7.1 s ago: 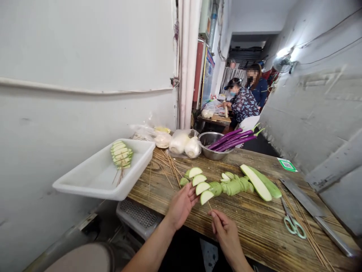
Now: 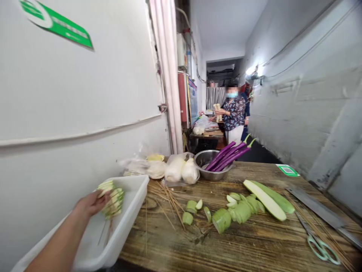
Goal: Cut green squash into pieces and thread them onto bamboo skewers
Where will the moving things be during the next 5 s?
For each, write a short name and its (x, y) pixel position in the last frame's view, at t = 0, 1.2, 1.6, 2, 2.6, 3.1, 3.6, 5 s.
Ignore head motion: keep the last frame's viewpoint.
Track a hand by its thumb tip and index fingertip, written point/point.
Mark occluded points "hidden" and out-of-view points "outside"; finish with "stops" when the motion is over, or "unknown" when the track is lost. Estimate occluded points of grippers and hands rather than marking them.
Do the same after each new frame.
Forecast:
bamboo skewer: hidden hidden hidden hidden hidden (302, 271) (254, 255) (243, 238)
half-moon green squash slice: hidden hidden hidden hidden hidden hidden (213, 226) (209, 188)
left hand: (105, 191)/(106, 190) (112, 184)/(104, 181) (216, 235)/(213, 218) (221, 230)/(217, 215) (220, 234)/(216, 216) (220, 234)/(217, 216) (219, 234)/(212, 222) (207, 184)/(212, 179)

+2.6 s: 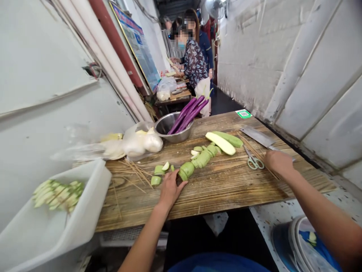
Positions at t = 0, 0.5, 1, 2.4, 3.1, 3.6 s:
bamboo skewer: hidden (240, 182) (209, 185) (200, 177) (202, 180) (202, 179)
half-moon green squash slice: hidden hidden (179, 177) (169, 149) (175, 152) (175, 152)
left hand: (186, 181)/(181, 169) (185, 181)/(182, 169) (184, 181)/(177, 175) (166, 146)/(170, 141) (168, 147)/(178, 145) (168, 147)/(178, 145)

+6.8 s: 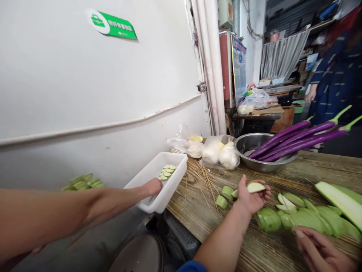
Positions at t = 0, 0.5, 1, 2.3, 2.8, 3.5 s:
bamboo skewer: hidden (295, 231) (296, 233) (295, 263) stops
left hand: (245, 175)/(263, 182) (243, 174)/(260, 181) (242, 173)/(260, 181) (244, 175)/(260, 179) (246, 176)/(266, 182) (252, 177)/(269, 184)

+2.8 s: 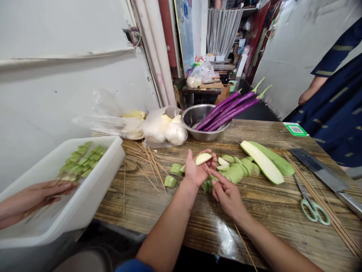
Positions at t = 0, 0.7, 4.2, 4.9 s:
half-moon green squash slice: (203, 159) (205, 159) (210, 160) (212, 162)
left hand: (193, 150)/(210, 151) (199, 149)/(212, 152) (201, 150)/(216, 154) (204, 149)/(221, 153)

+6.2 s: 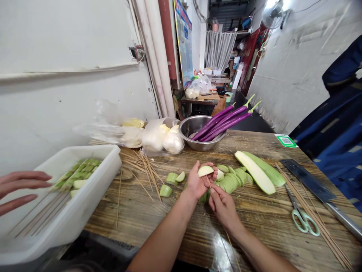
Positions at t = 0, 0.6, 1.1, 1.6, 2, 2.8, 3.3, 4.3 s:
bamboo skewer: (223, 221) (224, 222) (223, 224) (221, 226) (220, 225) (224, 237) (224, 233) (229, 230)
half-moon green squash slice: (205, 171) (208, 172) (198, 164) (197, 163) (197, 163) (198, 168) (200, 170) (207, 176)
left hand: (200, 162)/(211, 165) (207, 163)/(214, 167) (188, 159)/(200, 156) (184, 160)/(198, 154) (184, 159)/(198, 153) (198, 164)/(198, 158) (199, 164)/(197, 158) (215, 178)/(210, 167)
right hand: (211, 188)/(204, 184) (212, 188)/(205, 184) (209, 191)/(201, 187) (207, 193)/(199, 191) (207, 193)/(200, 192) (206, 195)/(201, 199) (205, 195)/(200, 199) (221, 187)/(215, 188)

